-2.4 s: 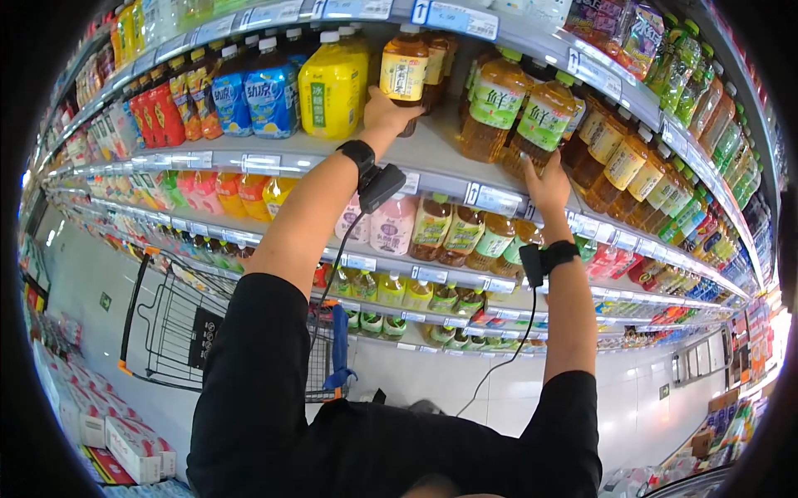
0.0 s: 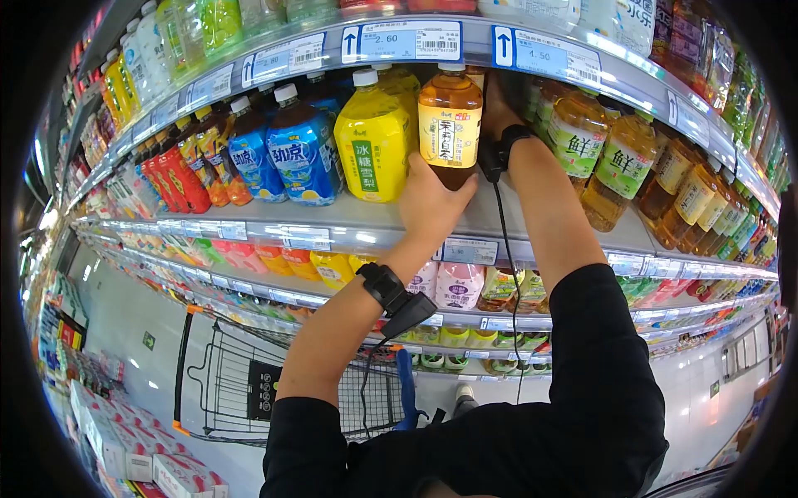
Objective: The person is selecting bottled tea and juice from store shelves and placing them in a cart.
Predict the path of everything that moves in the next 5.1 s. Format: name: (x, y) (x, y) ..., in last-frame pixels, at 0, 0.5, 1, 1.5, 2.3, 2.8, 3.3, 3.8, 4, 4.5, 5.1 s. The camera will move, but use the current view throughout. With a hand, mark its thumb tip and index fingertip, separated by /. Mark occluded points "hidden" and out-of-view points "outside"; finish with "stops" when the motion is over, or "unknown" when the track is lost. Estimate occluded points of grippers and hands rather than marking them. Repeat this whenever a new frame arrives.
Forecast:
left hand: (472, 177)/(428, 162) (472, 178)/(427, 162) (472, 178)/(425, 160) (479, 181)/(429, 161) (462, 179)/(417, 144) (456, 190)/(424, 166) (462, 183)/(429, 156) (459, 189)/(433, 170) (461, 186)/(432, 163) (469, 188)/(465, 155) (577, 192)/(543, 130)

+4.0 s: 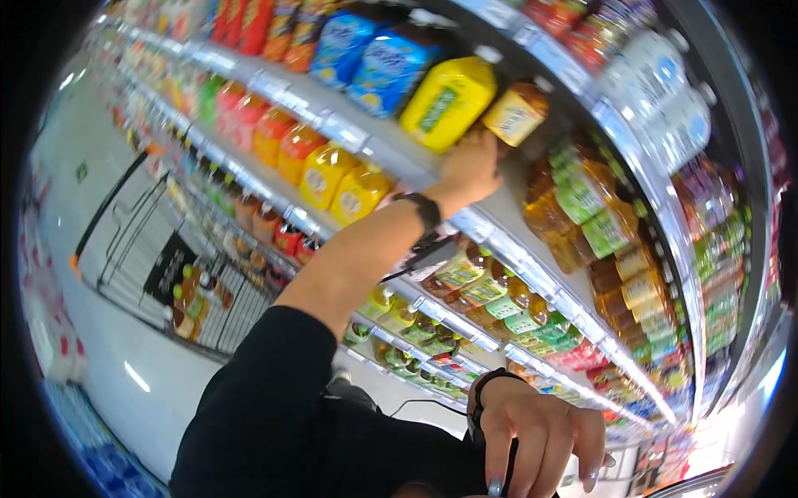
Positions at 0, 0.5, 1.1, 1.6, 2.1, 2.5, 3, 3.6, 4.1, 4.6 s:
green tea bottle with green cap: (586, 197) (586, 197) (586, 197) (578, 198) (550, 163) (537, 145) (542, 138) (533, 120) (553, 140) hidden
green tea bottle with green cap: (598, 237) (598, 237) (598, 237) (601, 232) (603, 234) (601, 235) (603, 234) (605, 234) (603, 234) (554, 177)
left hand: (494, 173)/(485, 143) (497, 178)/(511, 154) (570, 228)/(574, 173) (573, 222)/(565, 187) (547, 187)/(544, 161) (538, 165)/(528, 142) (532, 152)/(519, 143) (511, 144)/(513, 138) (535, 167)/(527, 149) (527, 197)/(531, 162)
right hand: (614, 458)/(577, 488) (657, 439)/(640, 450) (626, 268)/(637, 257) (583, 243)/(609, 242) (583, 247)/(611, 245) (582, 247)/(609, 245) (582, 247)/(608, 243) (582, 247)/(609, 243) (583, 247)/(607, 244) (535, 200)/(557, 186)

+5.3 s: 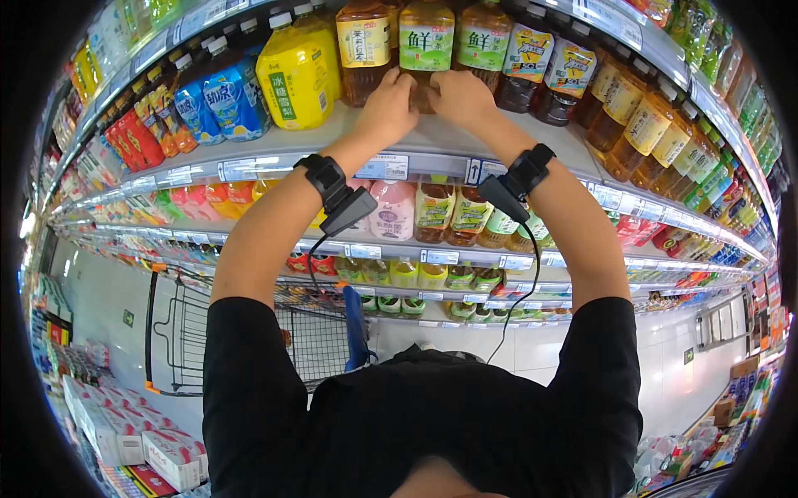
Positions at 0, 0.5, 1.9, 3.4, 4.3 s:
green tea bottle with green cap: (425, 50) (423, 45) (444, 70) stops
green tea bottle with green cap: (481, 47) (481, 47) (482, 58) (482, 82) (482, 82)
left hand: (413, 108)/(412, 86) (415, 101)/(411, 81) (479, 106)/(464, 82) (456, 185)/(474, 158) (465, 174)/(474, 157)
right hand: (429, 95)/(438, 92) (435, 99)/(438, 85) (478, 83)/(494, 83) (519, 199)/(540, 166) (521, 193)/(535, 166)

